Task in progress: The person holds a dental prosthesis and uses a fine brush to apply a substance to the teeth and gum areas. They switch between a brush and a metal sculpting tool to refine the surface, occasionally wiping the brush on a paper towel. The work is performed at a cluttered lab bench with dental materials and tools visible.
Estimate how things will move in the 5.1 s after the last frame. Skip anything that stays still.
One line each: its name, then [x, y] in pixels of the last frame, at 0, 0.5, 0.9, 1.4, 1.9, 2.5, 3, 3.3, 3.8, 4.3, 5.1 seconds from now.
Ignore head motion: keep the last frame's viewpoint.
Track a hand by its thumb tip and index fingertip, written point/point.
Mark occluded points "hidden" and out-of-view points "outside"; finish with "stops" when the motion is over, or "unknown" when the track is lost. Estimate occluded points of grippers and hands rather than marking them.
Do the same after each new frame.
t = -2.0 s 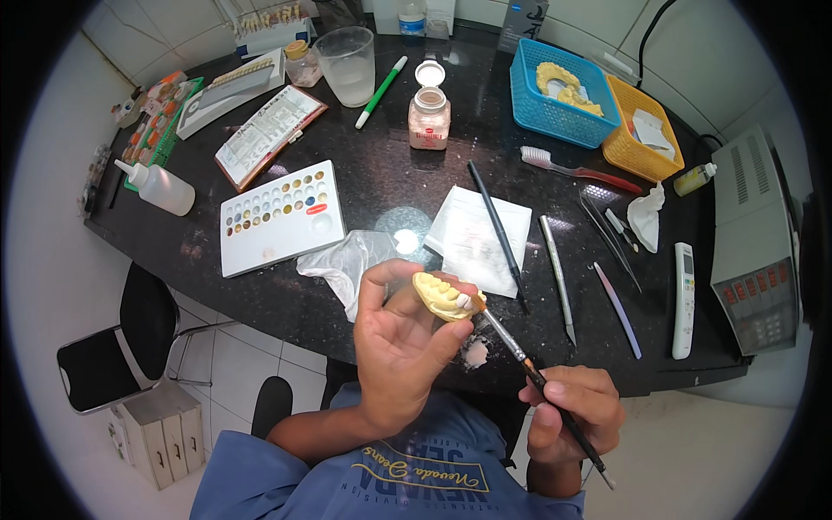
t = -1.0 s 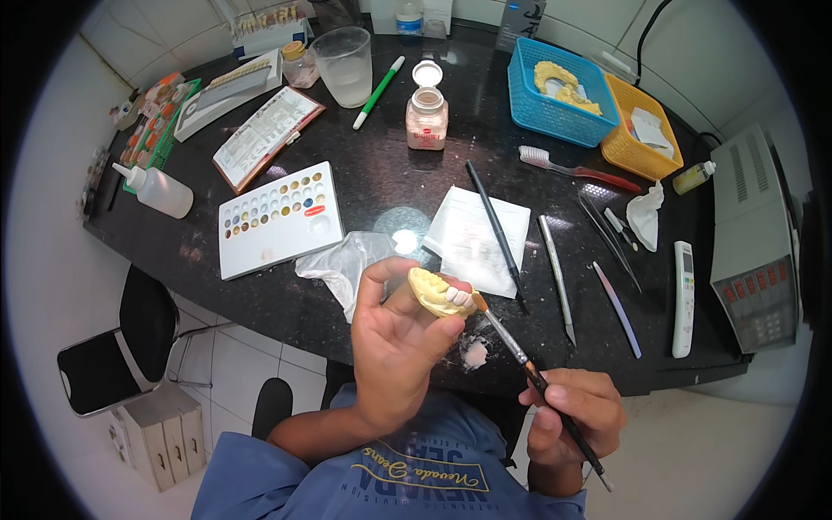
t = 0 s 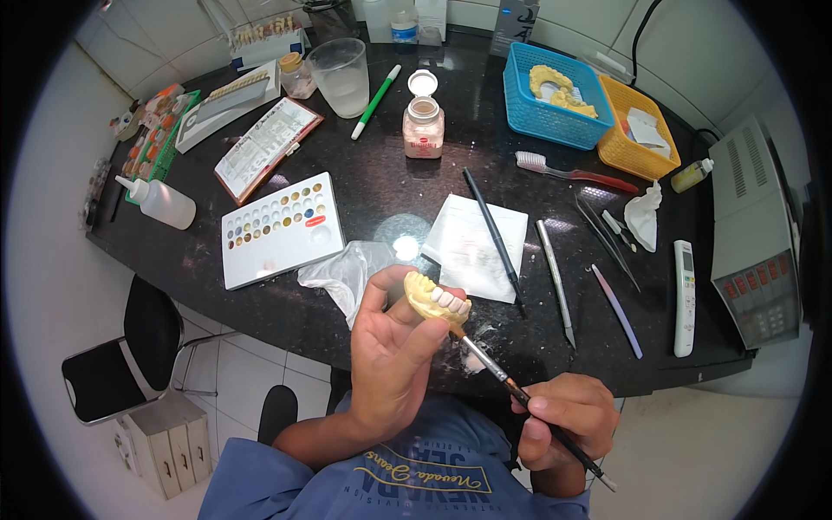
yellow dental model with white teeth: [435, 300] [435, 300] [434, 299] [436, 298] [436, 298] [452, 295] [505, 290] [500, 303] [495, 304] [496, 283] [486, 277]
black brush with silver ferrule and brown bristles: [526, 402] [537, 389] [534, 385] [526, 398] [525, 389] [575, 398] [602, 376] [608, 372] [604, 376] [564, 384] [601, 361]
left hand: [439, 323]/[410, 264] [430, 317]/[415, 265] [423, 312]/[420, 266] [429, 316]/[416, 264] [441, 324]/[411, 263] [459, 324]/[431, 260] [497, 288]/[507, 266] [497, 290]/[515, 275] [489, 291]/[510, 273] [486, 301]/[498, 244] [476, 303]/[492, 243]
right hand: [526, 416]/[542, 395] [530, 414]/[546, 393] [528, 408]/[548, 389] [523, 412]/[539, 393] [520, 411]/[538, 389] [563, 439]/[588, 403] [607, 388]/[617, 364] [603, 378]/[617, 359] [602, 394]/[617, 375] [566, 407]/[589, 389] [600, 386]/[605, 357]

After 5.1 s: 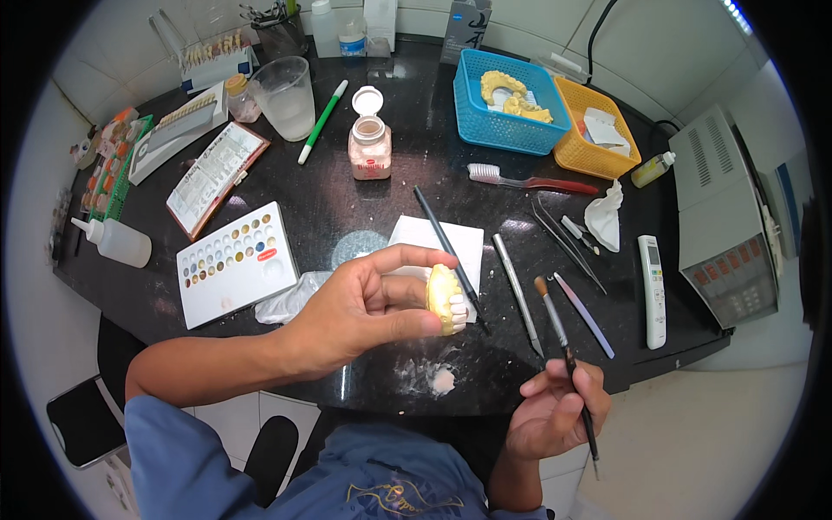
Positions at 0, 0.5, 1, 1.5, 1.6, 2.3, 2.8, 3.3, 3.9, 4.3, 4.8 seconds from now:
yellow dental model with white teeth: [446, 300] [443, 325] [452, 343] [460, 347] [461, 345] [459, 335] [450, 345] [439, 344] [436, 319] stops
black brush with silver ferrule and brown bristles: [572, 372] [515, 341] [525, 349] [534, 353] [535, 352] [528, 360] [529, 353] [517, 357] [520, 411] [512, 403] [513, 405]
left hand: [437, 329]/[450, 263] [434, 358]/[444, 290] [444, 372]/[456, 323] [442, 366]/[465, 320] [442, 364]/[465, 318] [442, 338]/[465, 306] [438, 316]/[466, 330] [445, 353]/[459, 332] [419, 332]/[454, 293] unknown
right hand: [573, 396]/[576, 367] [442, 361]/[476, 326] [460, 369]/[488, 333] [461, 373]/[494, 339] [461, 373]/[494, 340] [460, 366]/[490, 347] [464, 358]/[491, 346] [454, 376]/[483, 356] [521, 442]/[537, 413] [509, 434]/[530, 405] [509, 441]/[530, 408]

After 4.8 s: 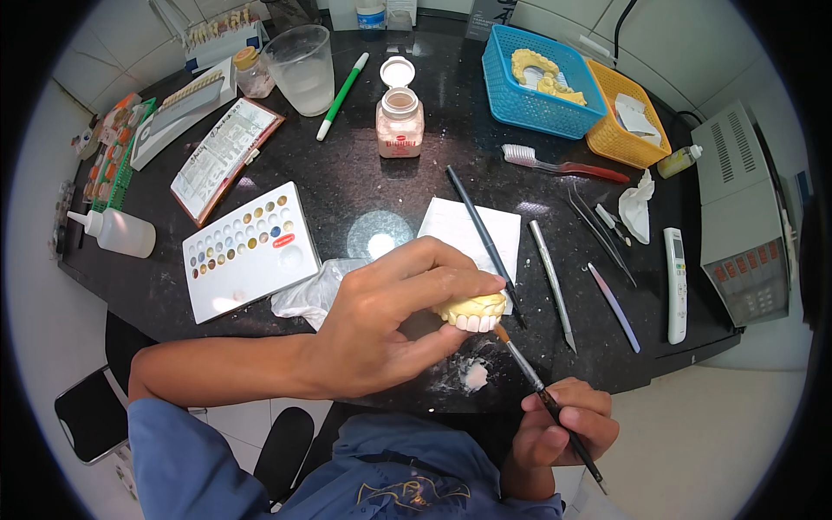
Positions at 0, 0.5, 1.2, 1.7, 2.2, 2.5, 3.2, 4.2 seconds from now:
yellow dental model with white teeth: [472, 311] [463, 313] [462, 315] [461, 314] [461, 314] [461, 321] [467, 337] [466, 340]
black brush with silver ferrule and brown bristles: [550, 404] [542, 403] [544, 401] [536, 414] [559, 420] [569, 342] [550, 336] [550, 335]
left hand: [455, 325]/[497, 283] [452, 325]/[496, 286] [453, 326]/[495, 286] [455, 325]/[493, 286] [448, 324]/[490, 285] [455, 333]/[489, 291] [464, 353]/[500, 309] [465, 355]/[501, 312]
right hand: [545, 442]/[566, 407] [537, 441]/[558, 407] [541, 435]/[557, 401] [538, 445]/[553, 411] [569, 448]/[581, 407] [514, 352]/[540, 326] [491, 350]/[514, 324] [490, 350]/[514, 324]

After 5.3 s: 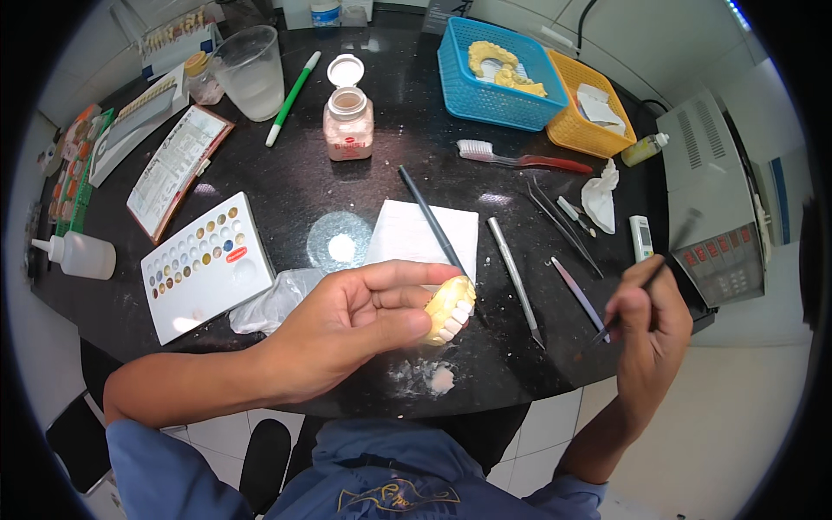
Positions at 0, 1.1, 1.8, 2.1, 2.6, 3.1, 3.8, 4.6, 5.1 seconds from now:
yellow dental model with white teeth: [450, 309] [433, 295] [428, 316] [430, 318] [413, 264] [418, 269] [432, 275] [413, 259] [408, 262]
black brush with silver ferrule and brown bristles: [651, 276] [537, 244] stops
silver metal sculpting tool: [517, 282] [586, 350] [498, 357] [534, 343] [502, 258] stops
dark blue fine-tipped brush: [443, 242] [443, 242] [443, 242] [443, 242] [443, 242] [435, 226] outside [601, 277] [537, 356]
left hand: [435, 321]/[450, 277] [428, 327]/[440, 253] [430, 358]/[426, 280] [425, 356]/[431, 297] [407, 300]/[411, 245] [421, 306]/[427, 253] [443, 306]/[450, 274] [427, 289]/[432, 248] [414, 289]/[417, 245]
right hand: [617, 277]/[616, 303] [587, 363]/[611, 337] [438, 353]/[487, 327] [485, 342]/[527, 313] [509, 280]/[524, 248] [470, 270]/[469, 226] outside [648, 290]/[630, 246] [527, 348]/[526, 331]

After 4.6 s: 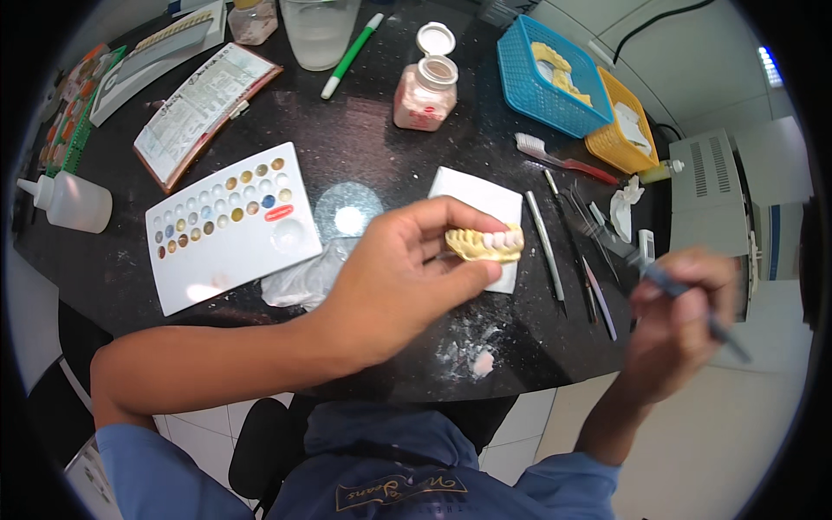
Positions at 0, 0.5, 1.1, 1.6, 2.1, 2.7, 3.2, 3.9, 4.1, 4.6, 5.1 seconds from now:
yellow dental model with white teeth: [485, 243] [481, 245] [482, 244] [485, 245] [486, 248] [494, 280] [496, 322] stops
dark blue fine-tipped brush: [666, 283] [575, 348] [562, 380] [560, 386] [558, 386] [566, 385] [591, 367] [581, 367] stops
folded white paper towel: [476, 218] [476, 218] [476, 218] [476, 218] [476, 218] [491, 247] [500, 264] stops
left hand: [499, 275]/[502, 235] [487, 273]/[487, 229] [490, 271]/[485, 223] [493, 273]/[489, 224] [492, 277]/[489, 228] [496, 319]/[502, 270] [491, 355]/[519, 319] stops
right hand: [692, 299]/[678, 263] [561, 340]/[561, 324] [544, 383]/[550, 373] [537, 390]/[546, 379] [538, 390]/[546, 379] [554, 394]/[557, 380] [558, 378]/[585, 362] [553, 376]/[580, 361] stops

